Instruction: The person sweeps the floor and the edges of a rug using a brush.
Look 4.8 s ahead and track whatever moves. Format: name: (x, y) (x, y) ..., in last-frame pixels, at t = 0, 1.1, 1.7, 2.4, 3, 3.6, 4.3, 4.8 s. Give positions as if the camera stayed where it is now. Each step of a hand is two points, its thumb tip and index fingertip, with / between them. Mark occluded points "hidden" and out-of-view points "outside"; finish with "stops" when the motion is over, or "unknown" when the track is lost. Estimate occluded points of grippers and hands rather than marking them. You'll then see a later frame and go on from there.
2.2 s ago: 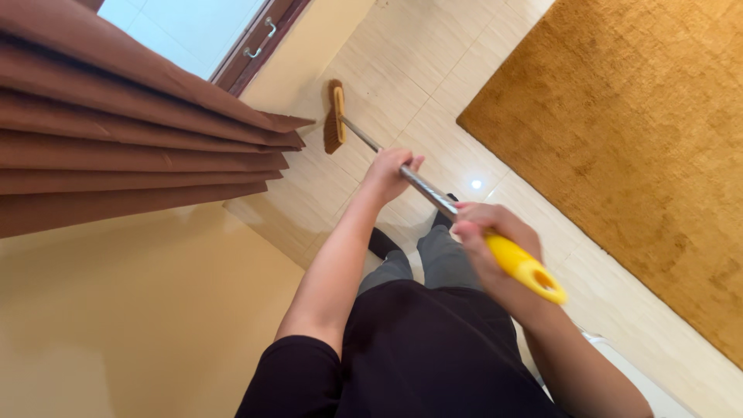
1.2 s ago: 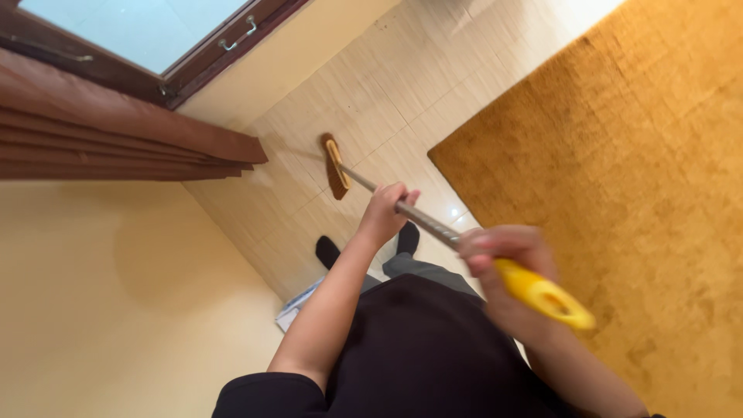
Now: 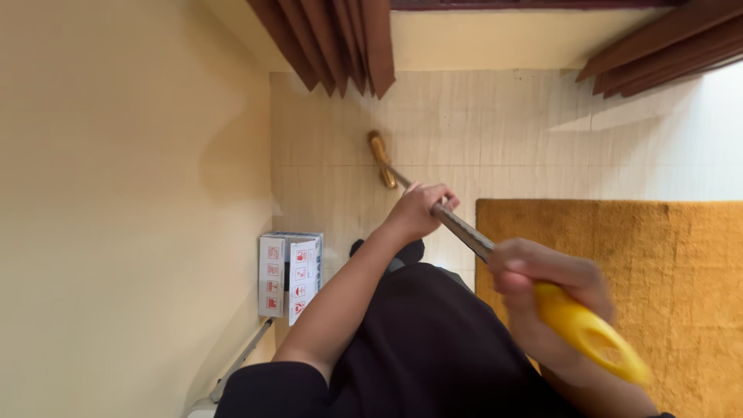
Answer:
broom with metal pole and yellow grip: (447, 217) (462, 210) (458, 172) (599, 167) (418, 136) (543, 138) (497, 141) (582, 143)
left hand: (456, 199)/(450, 201) (469, 202)/(462, 204) (433, 169)/(433, 163) (587, 162)/(568, 165) (400, 137)/(397, 131) (530, 137)/(529, 141) (473, 138)/(479, 135) (545, 153)/(564, 144)
right hand: (511, 279)/(529, 260) (521, 249)/(533, 239) (577, 187)/(569, 195) outside (486, 171)/(494, 172) (645, 191)/(652, 203) (570, 172)/(581, 183) (731, 211)/(732, 230)

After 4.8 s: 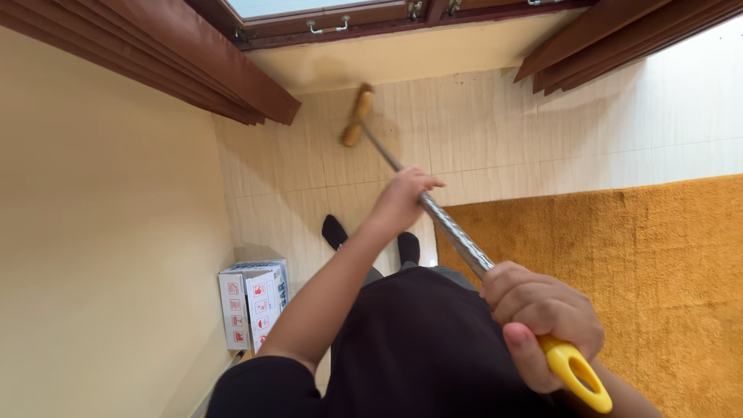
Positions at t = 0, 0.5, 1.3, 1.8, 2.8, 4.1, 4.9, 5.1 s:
broom with metal pole and yellow grip: (430, 206) (368, 208) (415, 210) (426, 221) (420, 289) outside outside outside
left hand: (427, 197)/(442, 187) (364, 199)/(377, 194) (399, 194)/(416, 184) (409, 209)/(426, 200) (407, 256)/(408, 252) (516, 378)/(531, 387) (557, 373)/(564, 381) outside
right hand: (507, 315)/(514, 331) (387, 286)/(409, 298) (484, 304)/(513, 312) (474, 302)/(509, 311) (480, 295)/(489, 292) outside outside outside

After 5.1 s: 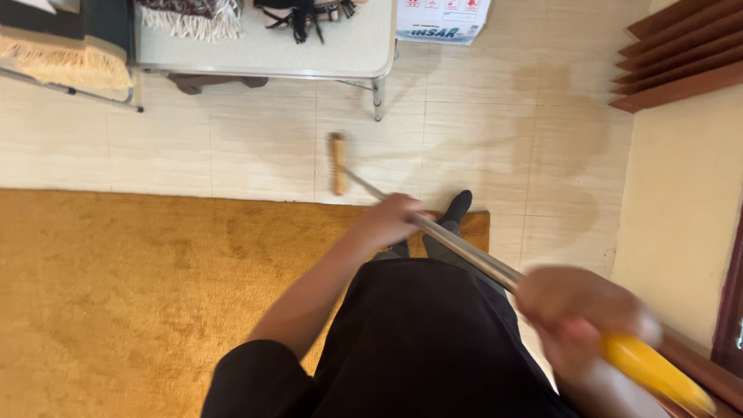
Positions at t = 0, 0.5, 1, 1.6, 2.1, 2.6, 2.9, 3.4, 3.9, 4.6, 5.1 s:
broom with metal pole and yellow grip: (427, 226) (354, 206) (458, 236) (450, 254) (536, 271) (550, 299) (490, 309) (581, 329) (519, 216) (493, 167) (560, 191)
left hand: (430, 223)/(422, 233) (359, 201)/(360, 202) (470, 228)/(449, 238) (446, 237)/(436, 246) (537, 248)/(522, 253) (533, 276)/(521, 274) (482, 273)/(472, 270) (558, 276)/(559, 276) (494, 189)/(486, 177) (477, 169)/(477, 169) (543, 215)/(511, 201)
right hand: (572, 319)/(566, 329) (390, 244)/(400, 259) (515, 348)/(542, 372) (520, 323)/(530, 342) (554, 361)/(591, 395) outside (589, 411)/outside outside (627, 354)/(638, 356) (510, 239)/(519, 243) (739, 337)/outside

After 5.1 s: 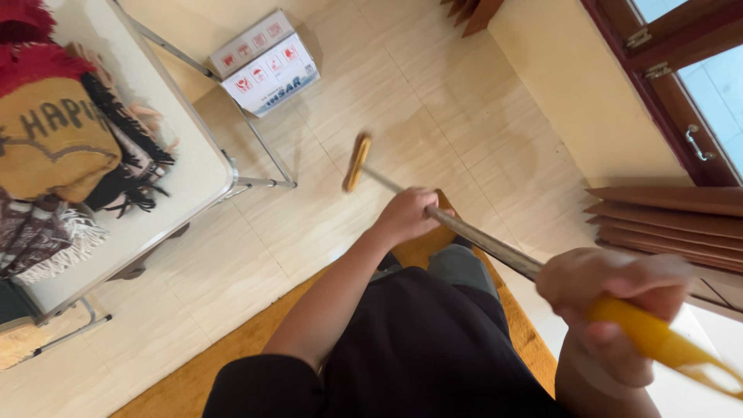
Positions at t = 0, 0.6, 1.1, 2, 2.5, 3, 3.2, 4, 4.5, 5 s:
broom with metal pole and yellow grip: (441, 217) (383, 249) (416, 219) (380, 235) (421, 220) (526, 229) (518, 226) (603, 223) (526, 139) (564, 121)
left hand: (455, 216)/(425, 220) (392, 234)/(377, 249) (428, 203)/(411, 214) (389, 223)/(383, 227) (428, 211)/(420, 213) (491, 228)/(484, 219) (473, 224)/(469, 221) (537, 223)/(545, 221) (467, 142)/(474, 140) (505, 144)/(516, 146)
right hand: (605, 322)/(627, 280) (417, 296)/(449, 307) (408, 310)/(447, 322) (364, 303)/(396, 314) (370, 314)/(395, 320) (656, 327)/(664, 337) (680, 280)/(691, 292) (734, 298)/outside (682, 179)/(668, 190) (667, 115)/(669, 133)

